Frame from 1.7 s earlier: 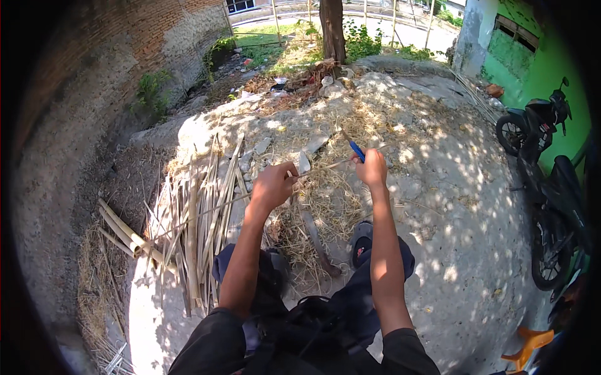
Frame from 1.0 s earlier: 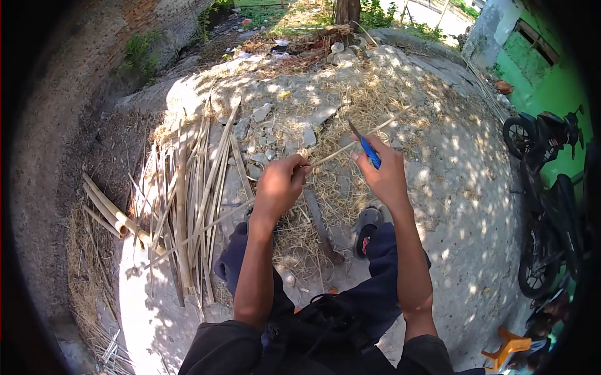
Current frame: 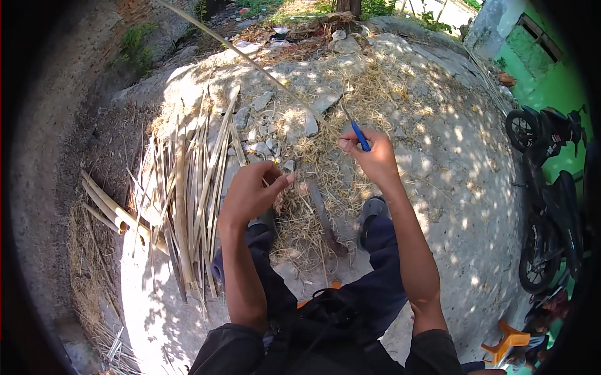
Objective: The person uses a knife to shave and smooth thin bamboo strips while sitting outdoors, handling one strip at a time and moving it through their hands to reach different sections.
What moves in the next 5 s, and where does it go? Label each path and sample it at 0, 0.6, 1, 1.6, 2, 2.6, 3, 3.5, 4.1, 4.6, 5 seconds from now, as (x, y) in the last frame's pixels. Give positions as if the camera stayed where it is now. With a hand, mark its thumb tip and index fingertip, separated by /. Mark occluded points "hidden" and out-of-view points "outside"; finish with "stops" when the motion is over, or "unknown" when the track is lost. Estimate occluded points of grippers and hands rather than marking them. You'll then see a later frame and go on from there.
blue utility knife: (360, 135) (338, 152) (343, 158) (341, 155) (340, 143) (335, 144) (317, 158) (310, 161) (320, 147) (358, 129) (408, 145)
long thin bamboo strip: (286, 91) (261, 134) (267, 135) (264, 133) (279, 146) (284, 166) (283, 165) (285, 158) (284, 162) (273, 174) (239, 176)
left hand: (295, 188)/(281, 195) (284, 144)/(287, 138) (286, 143)/(290, 136) (286, 142)/(288, 140) (302, 186)/(295, 188) (295, 173)/(290, 166) (288, 165)/(284, 166) (286, 157)/(286, 162) (287, 158)/(286, 164) (274, 175)/(273, 180) (234, 183)/(237, 185)
right hand: (339, 142)/(343, 138) (315, 169)/(313, 165) (317, 181)/(320, 171) (319, 169)/(321, 154) (330, 150)/(330, 136) (323, 156)/(328, 140) (310, 163)/(320, 154) (304, 164)/(312, 161) (311, 153)/(317, 154) (356, 127)/(356, 131) (400, 140)/(404, 149)

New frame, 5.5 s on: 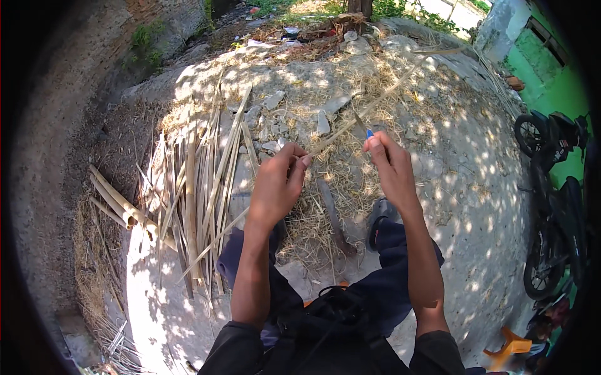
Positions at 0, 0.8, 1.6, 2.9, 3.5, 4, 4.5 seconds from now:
blue utility knife: (370, 136) (347, 155) (394, 130) (339, 160) (370, 145) (422, 165) (404, 166)
long thin bamboo strip: (302, 158) (317, 166) (282, 163) (311, 167) (318, 177) (291, 193) (260, 186)
left hand: (306, 159)/(303, 160) (322, 163)/(314, 163) (284, 160)/(275, 165) (315, 165)/(312, 170) (324, 172)/(319, 174) (304, 188)/(299, 188) (288, 181)/(290, 179)
right hand: (370, 139)/(369, 150) (341, 156)/(348, 159) (393, 130)/(395, 138) (332, 166)/(341, 163) (364, 146)/(368, 154) (421, 157)/(422, 165) (402, 185)/(405, 170)

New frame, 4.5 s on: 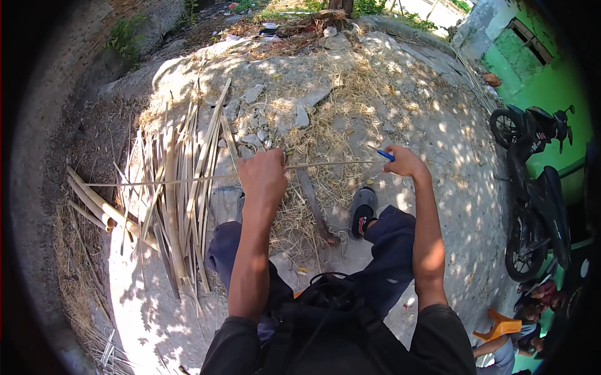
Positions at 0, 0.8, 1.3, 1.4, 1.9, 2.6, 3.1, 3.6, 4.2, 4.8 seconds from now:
blue utility knife: (385, 155) (353, 139) (349, 140) (350, 141) (368, 129) (399, 134) (409, 129) (416, 127) (420, 130) (419, 125)
long thin bamboo strip: (249, 174) (263, 172) (257, 172) (257, 172) (251, 164) (258, 149) (264, 147) (258, 147) (248, 145) (255, 140)
left hand: (277, 169)/(278, 166) (298, 163)/(292, 160) (296, 160)/(295, 158) (297, 160)/(296, 157) (279, 156)/(282, 152) (249, 153)/(250, 150) (249, 154)/(251, 149) (247, 152)/(249, 146) (230, 151)/(233, 147) (229, 150)/(232, 144)
right hand: (384, 172)/(386, 158) (343, 153)/(346, 146) (341, 152)/(344, 146) (341, 153)/(344, 146) (362, 146)/(363, 135) (394, 144)/(395, 136) (400, 132)/(405, 131) (404, 131)/(407, 131) (405, 133)/(405, 134) (403, 131)/(405, 129)

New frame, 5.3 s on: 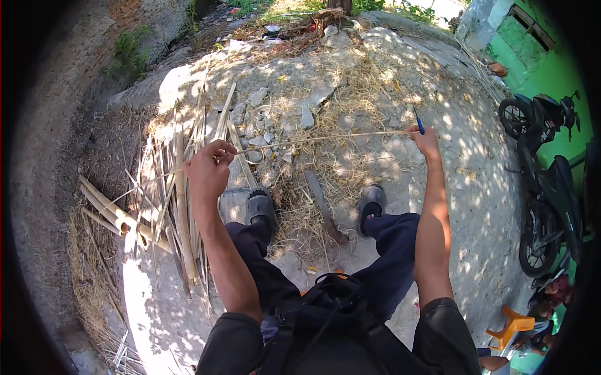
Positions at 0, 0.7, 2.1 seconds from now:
blue utility knife: (420, 125) (396, 121) (424, 116)
right hand: (409, 136)/(408, 130) (381, 128)/(387, 126) (407, 111)/(409, 113)

